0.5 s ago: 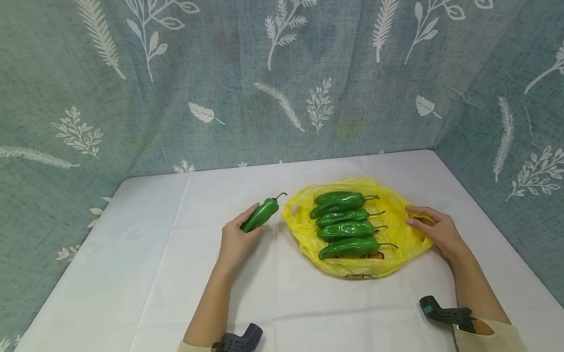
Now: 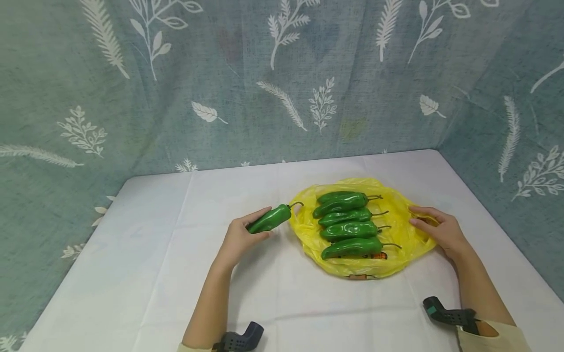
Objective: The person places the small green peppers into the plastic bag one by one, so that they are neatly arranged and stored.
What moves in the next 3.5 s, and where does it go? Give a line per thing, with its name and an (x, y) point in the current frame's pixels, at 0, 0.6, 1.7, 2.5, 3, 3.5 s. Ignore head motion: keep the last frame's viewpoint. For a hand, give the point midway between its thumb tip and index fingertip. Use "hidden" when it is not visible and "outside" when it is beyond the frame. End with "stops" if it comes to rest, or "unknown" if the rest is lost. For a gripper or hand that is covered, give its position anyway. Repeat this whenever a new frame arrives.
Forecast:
small green pepper: (271, 219) (287, 211) (327, 201) (348, 215) stops
left hand: (262, 220) (279, 213) (317, 203) (336, 214) stops

